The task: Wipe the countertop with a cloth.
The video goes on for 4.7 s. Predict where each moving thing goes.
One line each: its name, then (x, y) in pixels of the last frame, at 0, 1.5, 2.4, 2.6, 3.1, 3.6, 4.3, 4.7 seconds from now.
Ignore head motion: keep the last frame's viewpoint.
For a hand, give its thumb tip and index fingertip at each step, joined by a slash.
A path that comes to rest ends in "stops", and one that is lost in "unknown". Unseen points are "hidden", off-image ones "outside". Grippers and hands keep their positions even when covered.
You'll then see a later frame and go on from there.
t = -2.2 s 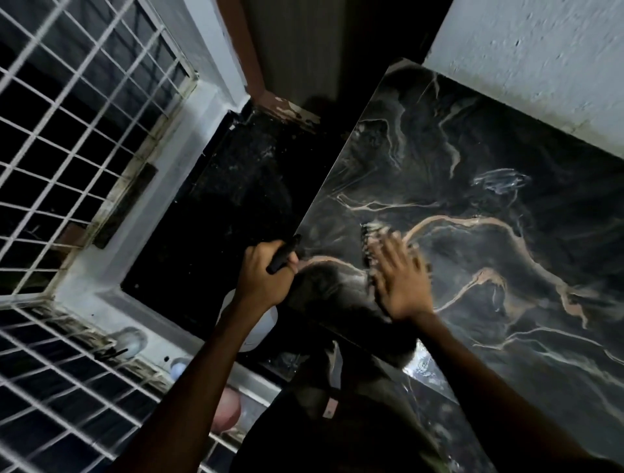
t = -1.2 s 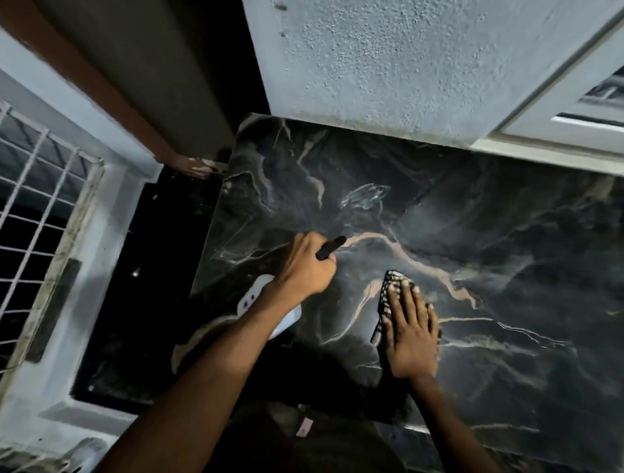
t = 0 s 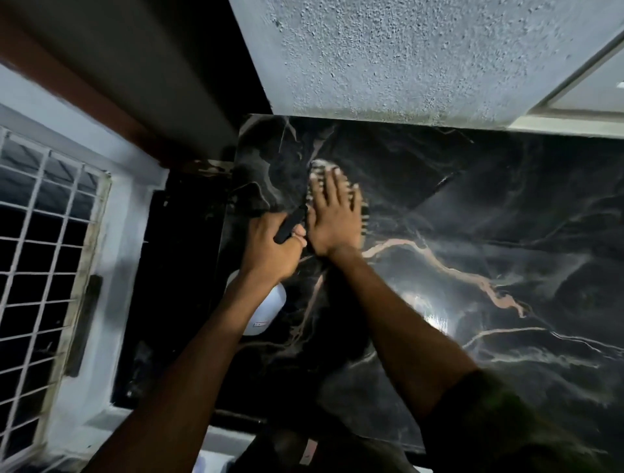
checkered cloth: (334, 197) (278, 317) (311, 281) (300, 297) (357, 307) (429, 305) (369, 316) (373, 250)
white spray bottle with black nozzle: (261, 288) (218, 334) (229, 365) (233, 362) (241, 363) (260, 356) (222, 375) (176, 411)
left hand: (292, 238)/(302, 239) (234, 276)/(242, 276) (250, 304)/(264, 288) (258, 302)/(272, 289) (264, 308)/(275, 301) (284, 301)/(296, 299) (241, 316)/(251, 315) (217, 346)/(217, 354)
right hand: (310, 207)/(318, 176) (228, 349)/(234, 312) (293, 299)/(291, 262) (318, 301)/(308, 286) (334, 315)/(332, 279) (399, 304)/(414, 270) (339, 338)/(332, 303) (345, 258)/(350, 225)

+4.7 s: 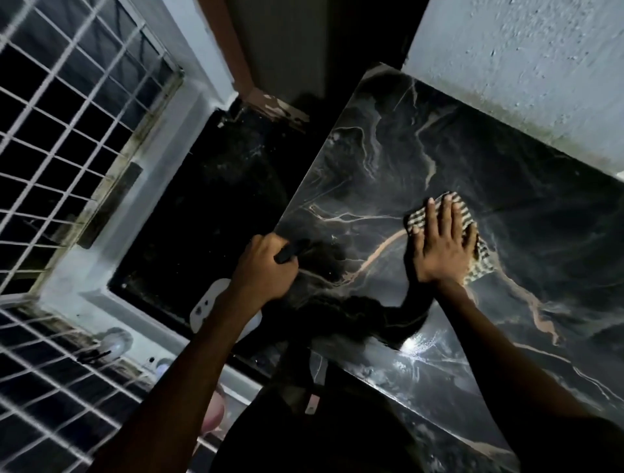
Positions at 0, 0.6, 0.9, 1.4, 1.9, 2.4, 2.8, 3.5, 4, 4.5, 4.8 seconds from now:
checkered cloth: (449, 234) (404, 235) (316, 289) (345, 201) (370, 307) (353, 226) (432, 156) (410, 113) (452, 152) (348, 235) (417, 212)
white spray bottle with black nozzle: (237, 297) (227, 302) (216, 301) (232, 267) (253, 244) (266, 230) (276, 203) (293, 171) (294, 188) (291, 207) (293, 216)
left hand: (289, 258)/(285, 265) (272, 260)/(273, 264) (260, 257)/(263, 263) (275, 218)/(274, 227) (296, 203)/(297, 211) (310, 190)/(309, 198) (321, 165)/(322, 174) (336, 131)/(331, 144) (339, 148)/(337, 156) (340, 170)/(337, 180) (342, 181)/(337, 189)
right hand: (420, 231)/(436, 204) (369, 229)/(387, 200) (284, 304)/(280, 272) (308, 204)/(318, 175) (346, 329)/(331, 300) (324, 241)/(319, 209) (401, 149)/(412, 125) (378, 108)/(389, 81) (420, 146)/(431, 123) (314, 249)/(311, 221) (384, 221)/(386, 192)

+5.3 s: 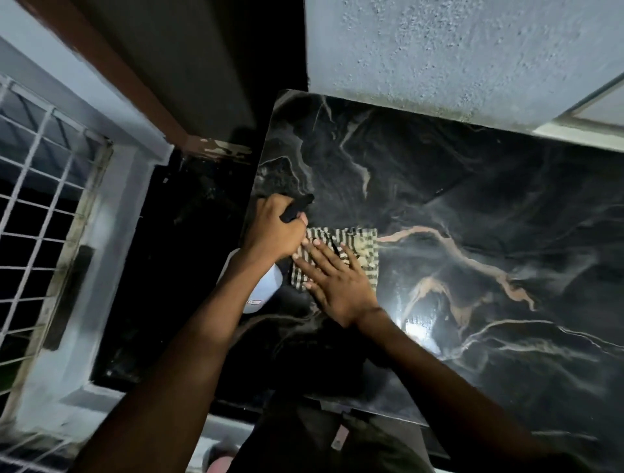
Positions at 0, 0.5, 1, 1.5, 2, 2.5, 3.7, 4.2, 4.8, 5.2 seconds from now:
checkered cloth: (336, 259) (518, 203) (525, 248) (579, 275) (618, 289) (534, 184) outside outside outside outside
white spray bottle with black nozzle: (257, 267) (358, 265) (445, 236) (506, 247) (502, 254) (504, 248) (592, 257) (614, 267) (614, 270) (607, 282)
left hand: (295, 219)/(298, 226) (395, 215)/(389, 223) (490, 192)/(483, 201) (566, 215)/(559, 223) (567, 215)/(552, 225) (540, 202)/(544, 202) outside outside outside outside
right hand: (311, 283)/(301, 253) (482, 193)/(494, 171) (487, 264)/(488, 232) (540, 284)/(548, 252) (579, 273)/(592, 249) (510, 195)/(499, 172) outside (622, 320)/(622, 289) outside/(617, 205) outside

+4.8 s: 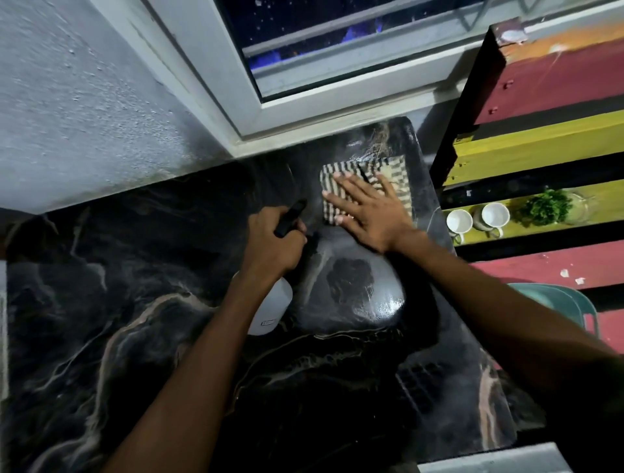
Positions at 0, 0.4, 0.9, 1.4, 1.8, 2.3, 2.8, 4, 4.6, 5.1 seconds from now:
checkered cloth: (367, 189) (406, 168) (442, 292) (342, 332) (290, 372) (345, 421) (334, 452) (277, 436) outside outside
white spray bottle with black nozzle: (265, 291) (265, 305) (298, 341) (235, 408) (162, 464) outside outside outside outside outside
left hand: (296, 233)/(304, 236) (296, 246)/(307, 245) (338, 280)/(341, 284) (273, 345)/(274, 347) (200, 395)/(208, 399) (193, 423)/(208, 418) (242, 453)/(253, 450) outside outside outside
right hand: (341, 215)/(330, 191) (380, 180)/(382, 152) (415, 304)/(419, 270) (298, 342)/(304, 306) (265, 400)/(257, 366) (307, 414)/(322, 381) (309, 472)/(303, 437) (253, 455)/(247, 415) outside outside

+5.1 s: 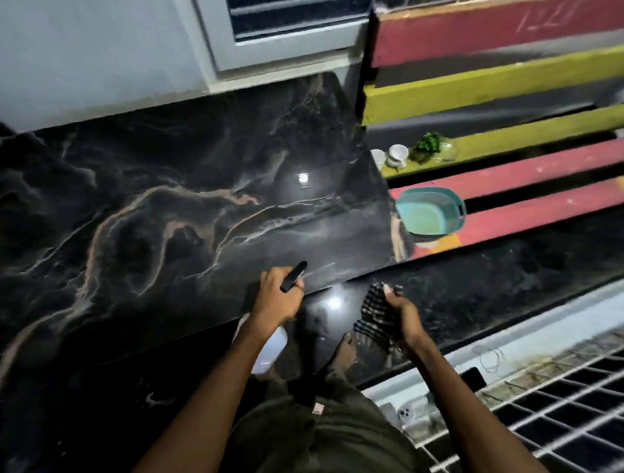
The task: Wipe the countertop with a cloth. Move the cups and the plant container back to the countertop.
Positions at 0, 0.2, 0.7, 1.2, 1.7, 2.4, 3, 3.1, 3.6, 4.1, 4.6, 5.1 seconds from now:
checkered cloth: (378, 316) (418, 312) (467, 264) (468, 234) (446, 208) (421, 220) (419, 220) (421, 218) (428, 217) stops
white spray bottle with black nozzle: (264, 334) (334, 312) (430, 268) (451, 215) (449, 179) (423, 203) (420, 206) stops
white cup: (398, 155) (398, 155) (398, 155) (398, 155) (398, 155) (398, 155) (398, 155) (398, 155) (398, 155) (398, 155) (396, 154) (404, 144)
left hand: (293, 287)/(301, 290) (364, 271)/(365, 280) (461, 233)/(458, 240) (470, 193)/(478, 190) (451, 171)/(456, 162) (433, 207)/(417, 192) (418, 213)/(415, 192) (416, 213)/(412, 191) (400, 189)/(400, 176) (379, 171)/(372, 170) (379, 170)/(382, 167) (388, 162)/(384, 165)
right hand: (380, 293)/(369, 297) (427, 297)/(426, 289) (489, 262)/(481, 258) (499, 228)/(495, 217) (459, 196)/(463, 195) (437, 217)/(439, 217) (424, 221)/(425, 217) (429, 216)/(428, 214) (442, 200)/(434, 197) (405, 158)/(404, 161) (395, 166)/(398, 168) (405, 157)/(407, 159)

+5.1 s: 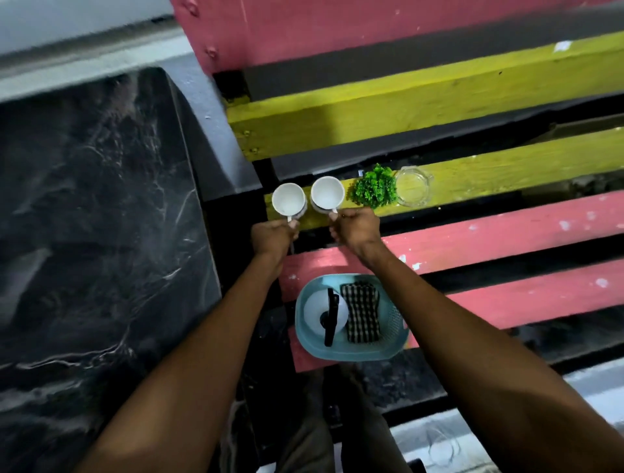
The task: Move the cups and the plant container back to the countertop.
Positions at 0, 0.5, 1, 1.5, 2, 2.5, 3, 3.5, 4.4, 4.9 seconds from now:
white cup: (289, 201) (214, 225) outside outside outside outside outside outside hidden hidden
white cup: (328, 195) (270, 202) outside outside outside outside outside outside outside hidden
left hand: (296, 226)/(294, 226) (221, 274)/(221, 265) outside outside outside outside outside outside (8, 451)/(7, 471) (320, 396)/(328, 409)
right hand: (329, 216)/(329, 223) (278, 235)/(290, 256) outside outside outside outside outside outside (6, 463)/(50, 465) (366, 446)/(369, 414)

